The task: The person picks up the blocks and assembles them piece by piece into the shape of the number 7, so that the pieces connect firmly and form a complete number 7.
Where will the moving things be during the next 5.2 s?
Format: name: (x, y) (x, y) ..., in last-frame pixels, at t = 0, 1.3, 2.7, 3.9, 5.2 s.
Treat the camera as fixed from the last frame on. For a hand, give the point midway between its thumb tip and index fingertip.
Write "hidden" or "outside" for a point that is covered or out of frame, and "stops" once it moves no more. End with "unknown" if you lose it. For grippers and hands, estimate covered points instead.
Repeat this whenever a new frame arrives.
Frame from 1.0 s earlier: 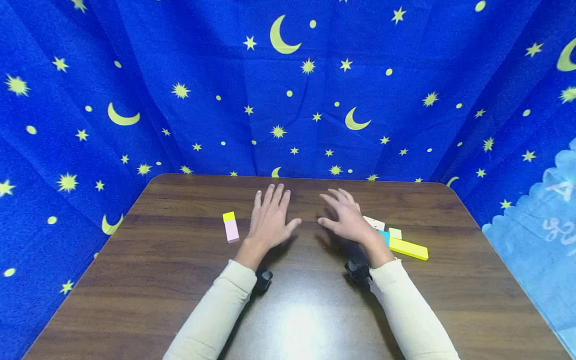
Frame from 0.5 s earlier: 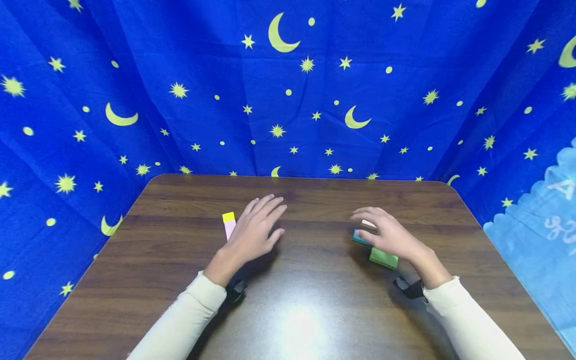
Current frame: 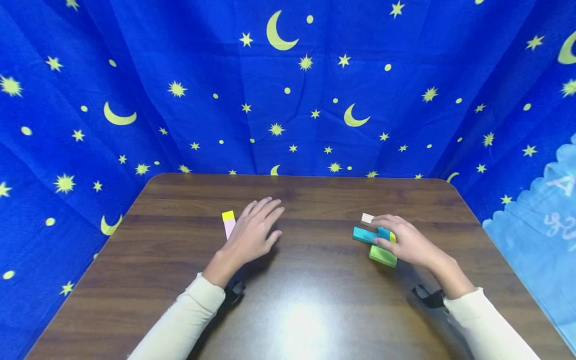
right hand: (370, 233) (379, 245) (381, 248) (383, 260) (384, 259)

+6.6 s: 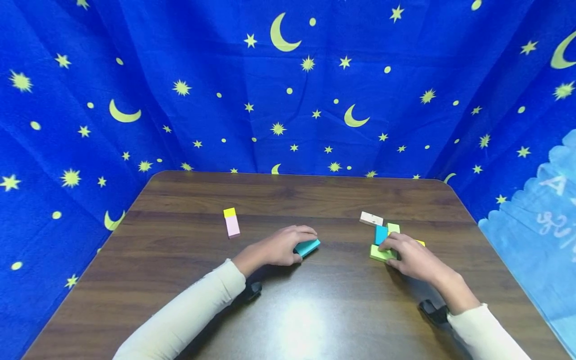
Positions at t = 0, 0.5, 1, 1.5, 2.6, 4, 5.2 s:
longer teal block: (308, 248) (292, 260) (294, 267) (295, 267) (294, 269) stops
light green rectangular block: (383, 254) (379, 256) (375, 256) (375, 256) (362, 249) (327, 235) (305, 251)
left hand: (309, 248) (295, 261) (296, 267) (295, 269) (291, 273) stops
right hand: (381, 258) (377, 260) (374, 260) (373, 259) (360, 248) (327, 233) (303, 248)

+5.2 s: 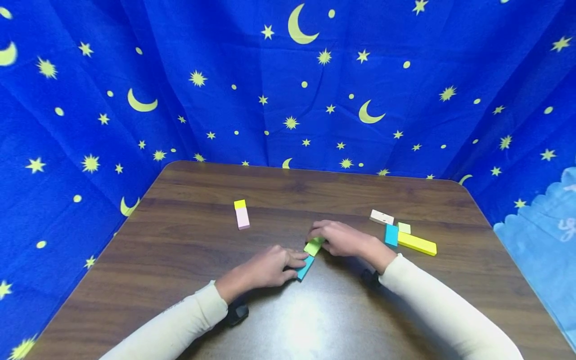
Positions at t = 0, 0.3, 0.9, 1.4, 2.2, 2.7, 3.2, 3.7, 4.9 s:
left hand: (302, 269) (303, 269) (309, 263) stops
right hand: (312, 243) (312, 243) (314, 246) (313, 246) (313, 246) (313, 246) (320, 239) (372, 225) (388, 239)

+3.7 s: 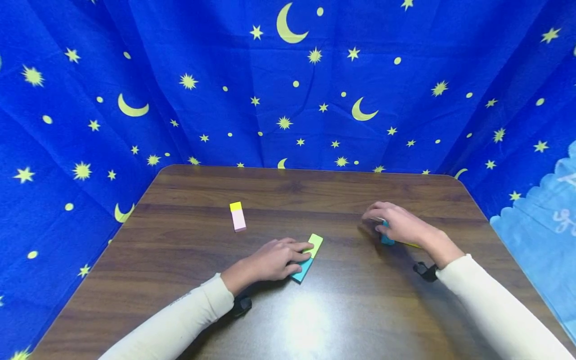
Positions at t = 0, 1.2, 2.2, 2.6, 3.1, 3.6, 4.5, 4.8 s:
shorter teal block: (387, 235) (387, 237) (373, 235) (370, 230) (354, 220) (343, 218) (331, 220) (328, 222)
right hand: (368, 223) (385, 237) (372, 234) (367, 229) (352, 219) (341, 216) (329, 221) (325, 221)

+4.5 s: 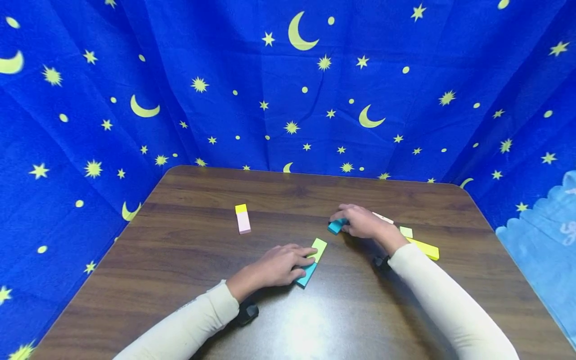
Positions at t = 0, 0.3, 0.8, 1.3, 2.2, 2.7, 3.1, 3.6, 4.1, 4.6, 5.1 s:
shorter teal block: (337, 225) (333, 227) (327, 232) stops
right hand: (333, 225) (330, 226) (324, 231) (319, 235) (318, 234) (319, 233) (320, 234) (319, 234) (319, 235) (320, 232) (362, 220)

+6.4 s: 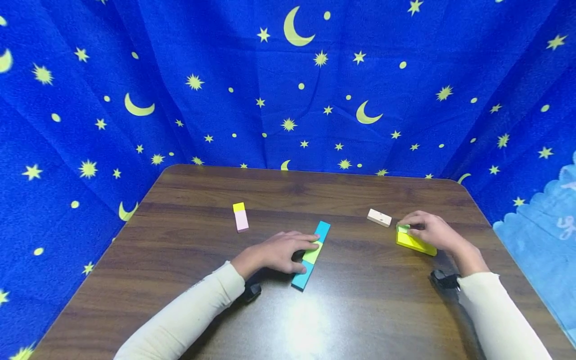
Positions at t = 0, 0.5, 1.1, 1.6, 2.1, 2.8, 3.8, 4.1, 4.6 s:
small light green cube: (403, 229) (404, 227) (404, 225) (385, 214) (351, 216) (335, 217) (327, 217) stops
right hand: (402, 228) (402, 228) (402, 225) (384, 214) (348, 215) (332, 217) (323, 218) stops

